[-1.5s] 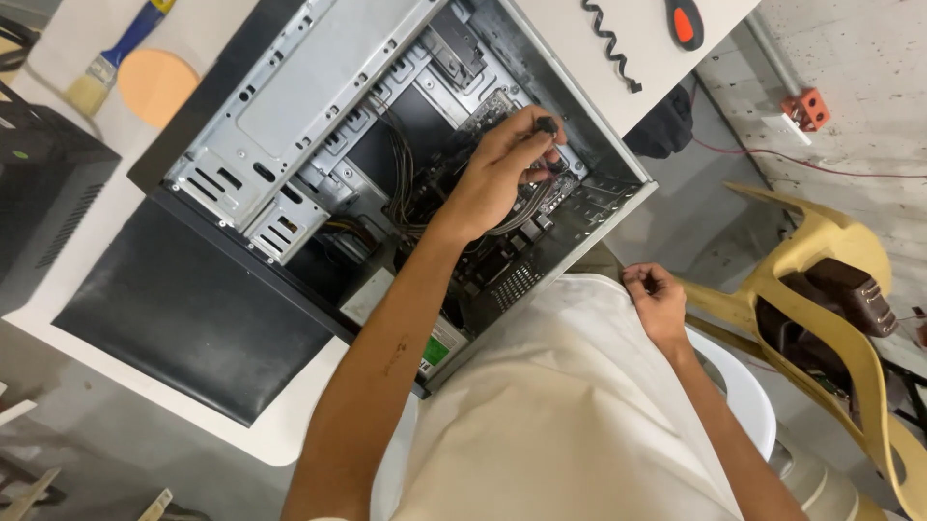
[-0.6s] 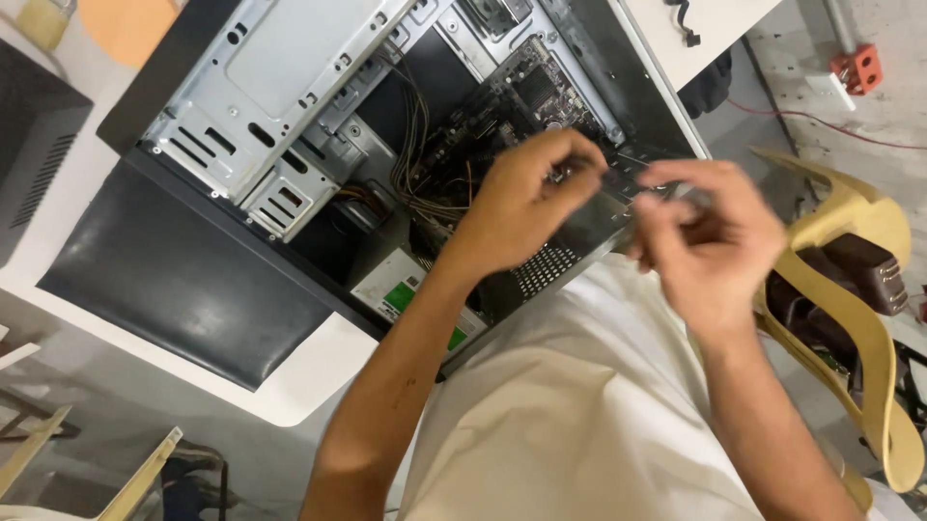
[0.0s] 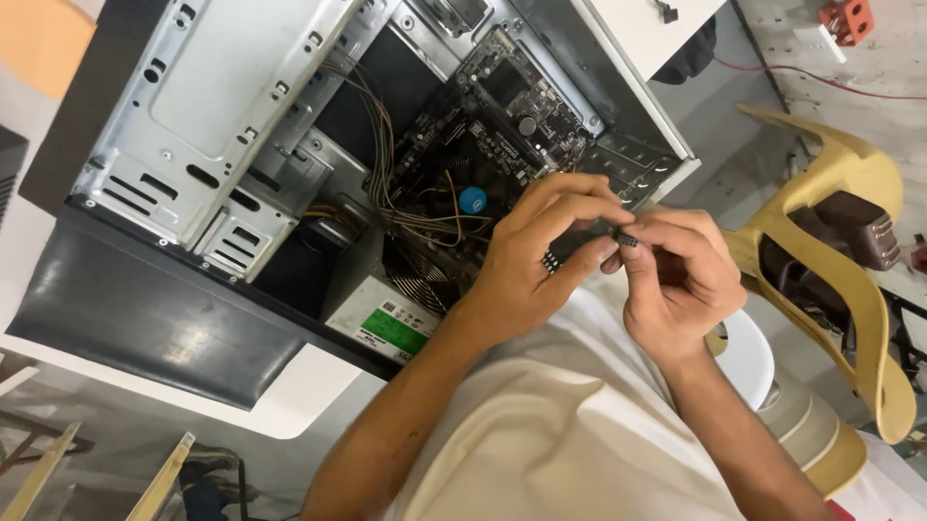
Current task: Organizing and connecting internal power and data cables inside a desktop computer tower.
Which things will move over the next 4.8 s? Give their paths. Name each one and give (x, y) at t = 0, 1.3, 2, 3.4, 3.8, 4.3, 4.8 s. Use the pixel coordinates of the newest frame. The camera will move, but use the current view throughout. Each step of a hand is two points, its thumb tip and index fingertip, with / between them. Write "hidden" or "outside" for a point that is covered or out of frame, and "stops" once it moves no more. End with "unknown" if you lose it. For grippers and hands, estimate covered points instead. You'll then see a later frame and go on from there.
multicolored cable bundle with black connectors: (449, 227) (451, 229) (455, 225) (426, 213) (427, 207) (433, 208) (434, 209)
left hand: (612, 240)/(627, 215) (621, 206)/(624, 210) (611, 217)/(615, 211) (570, 168)/(568, 162) (573, 162)/(571, 151) (585, 170)/(575, 158) (602, 171)/(586, 163)
right hand: (624, 231)/(629, 225) (653, 216)/(646, 241) (635, 224)/(639, 222) (607, 201)/(595, 193) stops

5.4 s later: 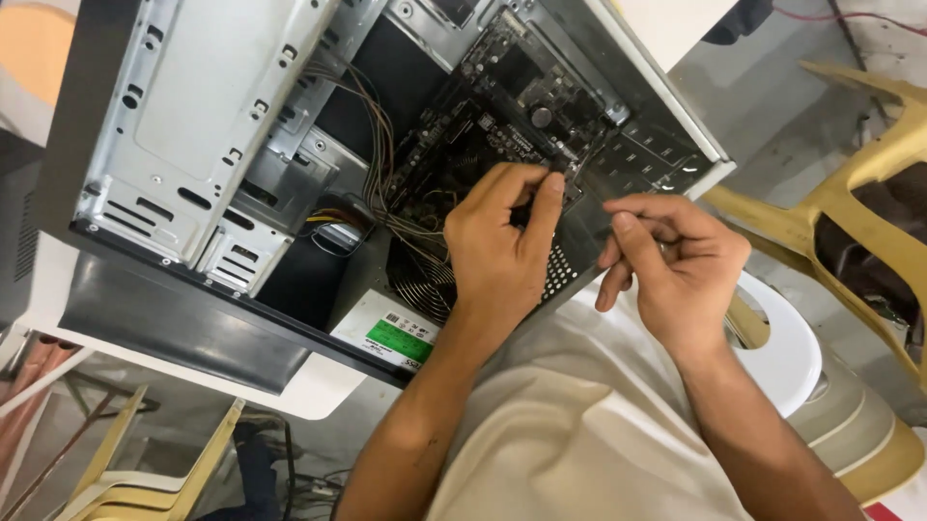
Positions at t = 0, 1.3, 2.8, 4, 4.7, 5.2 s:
multicolored cable bundle with black connectors: (424, 236) (491, 225) (483, 188) (494, 141) (514, 133) (513, 134)
left hand: (552, 172)/(557, 182) (541, 68)/(562, 64) (566, 76)/(583, 63) (562, 64)/(560, 56) (552, 42)/(558, 54) (542, 49)/(548, 67)
right hand: (618, 220)/(606, 208) (628, 216)/(615, 215) (653, 229)/(636, 224) (634, 232)/(619, 232) stops

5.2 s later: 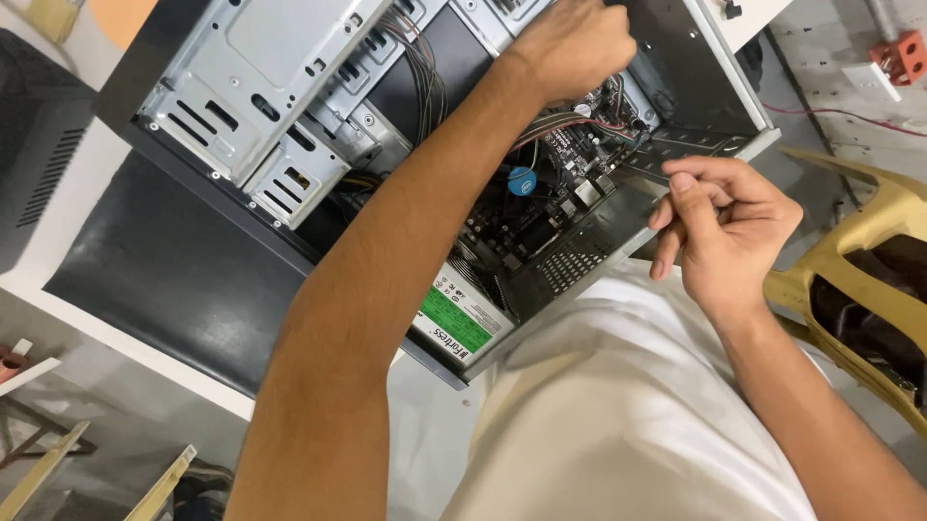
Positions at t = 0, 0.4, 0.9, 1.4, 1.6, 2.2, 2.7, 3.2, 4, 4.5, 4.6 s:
multicolored cable bundle with black connectors: (545, 126) (546, 130) (549, 127) (531, 118) (531, 121) (608, 108) (608, 108) (457, 167) (487, 122) (494, 105) (496, 105)
thin twisted orange, green and white wires: hidden hidden hidden hidden hidden hidden hidden hidden (490, 90) (491, 58) (489, 55)
left hand: (579, 48)/(583, 64) (604, 59)/(588, 83) (598, 67)/(590, 84) (600, 72)/(602, 72) (599, 78)/(603, 73) (617, 60)/(635, 70) (380, 262)/(379, 233) (344, 312)/(321, 240) (428, 176)/(418, 136) (440, 162)/(437, 137) (434, 166)/(435, 141)
right hand: (682, 170)/(664, 175) (681, 170)/(665, 175) (685, 171)/(671, 174) (682, 177)/(667, 165) (681, 176)/(669, 162) (687, 185)/(669, 175) (664, 139)/(643, 113) (501, 155)/(472, 135) (526, 55)/(496, 54) outside outside

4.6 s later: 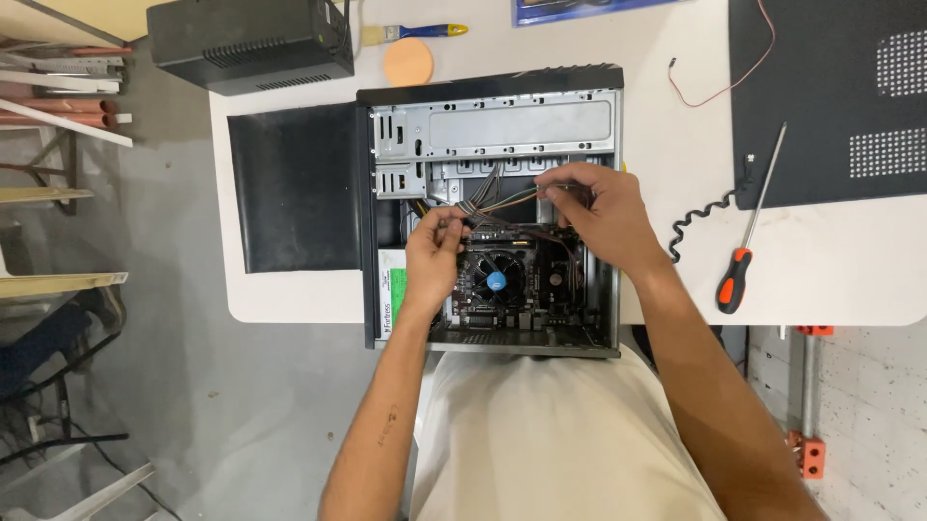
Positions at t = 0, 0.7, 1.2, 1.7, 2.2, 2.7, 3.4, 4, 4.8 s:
multicolored cable bundle with black connectors: (507, 227) (523, 236) (523, 236) (523, 236) (523, 236) (523, 236) (523, 236) (497, 246) (524, 259)
thin twisted orange, green and white wires: (510, 201) (488, 184) (516, 208) (516, 196) (506, 196) (517, 204) (414, 175) (404, 216) (502, 204)
left hand: (457, 224)/(467, 216) (466, 193)/(474, 171) (481, 212)/(495, 216) (494, 194)/(515, 188) (481, 193)/(502, 191) (514, 205)/(533, 198) (420, 183)/(421, 162) (389, 200)/(405, 192) (508, 209)/(538, 179)
right hand: (555, 191)/(538, 182) (498, 185)/(479, 180) (558, 206)/(544, 194) (535, 219)/(534, 167) (520, 214)/(522, 187) (528, 207)/(525, 198) (517, 269)/(526, 229) (525, 265)/(519, 249) (530, 275)/(531, 255)

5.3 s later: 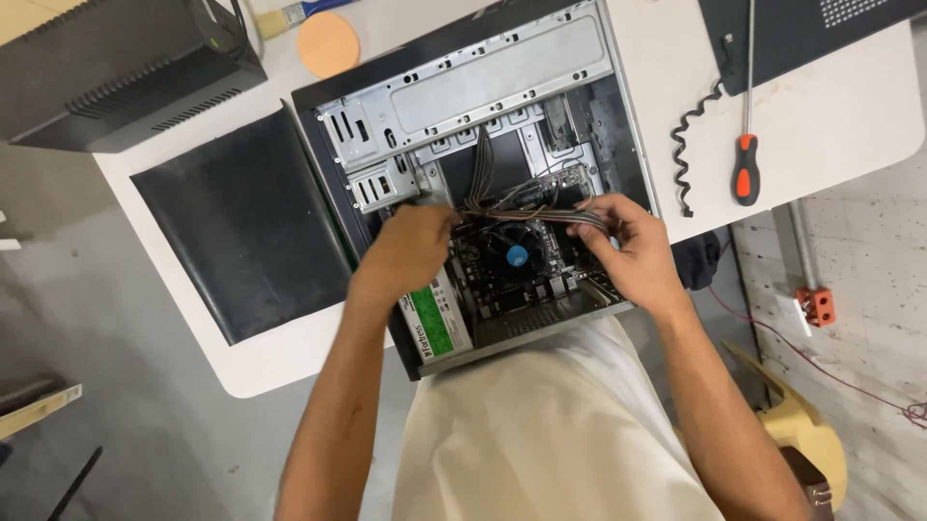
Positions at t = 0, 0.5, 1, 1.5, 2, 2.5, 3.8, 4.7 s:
multicolored cable bundle with black connectors: (529, 216) (534, 215) (536, 214) (534, 214) (512, 206) (517, 222) (507, 230) (521, 222)
thin twisted orange, green and white wires: (529, 188) (536, 185) (559, 186) (567, 198) (539, 210) (560, 204) (521, 233) (521, 236)
left hand: (449, 224)/(458, 226) (458, 211)/(462, 226) (491, 183)/(511, 176) (512, 201)/(517, 169) (481, 195)/(500, 169) (497, 222)/(510, 196) (501, 239)/(529, 231) (500, 228)/(508, 215)
right hand: (577, 228)/(573, 211) (592, 222)/(592, 205) (580, 231)/(585, 213) (574, 244)/(566, 207) (566, 172)/(555, 198) (567, 154)/(539, 155) (528, 244)/(525, 234) (525, 243)/(532, 246)

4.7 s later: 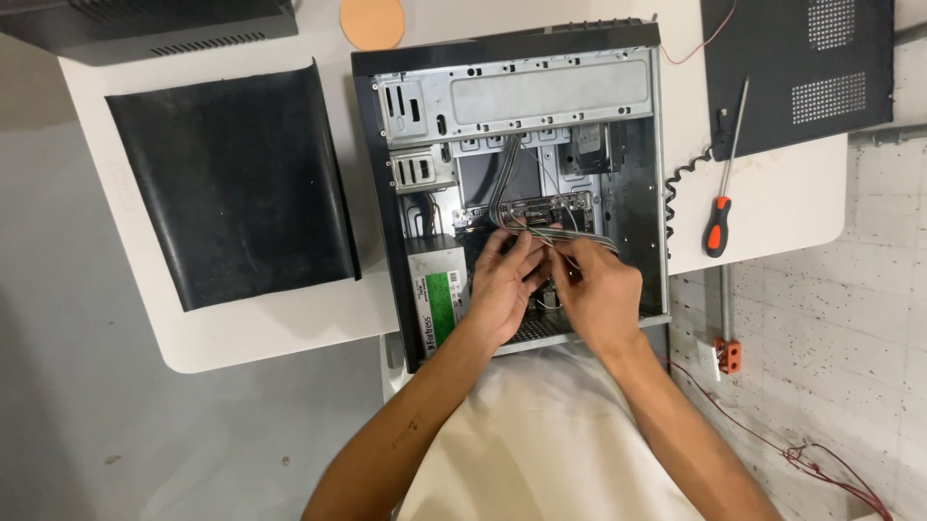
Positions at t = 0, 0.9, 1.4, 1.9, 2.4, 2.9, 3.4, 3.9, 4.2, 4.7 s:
multicolored cable bundle with black connectors: (536, 232) (531, 235) (533, 243) (534, 243) (538, 242) (544, 244) (541, 245) (524, 234) (541, 242) (515, 246)
thin twisted orange, green and white wires: (547, 243) (543, 242) (551, 230) (552, 235) (551, 227) (555, 233) (550, 237) (541, 246) (563, 232) (578, 228)
left hand: (529, 232)/(534, 222) (521, 238)/(529, 227) (521, 244)/(534, 232) (527, 245)/(536, 229) (543, 244)/(534, 220) (554, 251)/(547, 222) (547, 252)/(536, 229) (541, 247)/(540, 230) (544, 251)/(540, 238) (512, 239)/(515, 233)
right hand: (551, 251)/(558, 254) (551, 256)/(555, 244) (570, 223)/(570, 218) (545, 244)/(545, 248) (547, 231)/(545, 230) (558, 235)/(554, 244) (552, 237)/(550, 237) (550, 253)/(544, 252) (575, 227)/(571, 224) (632, 220)/(634, 222)

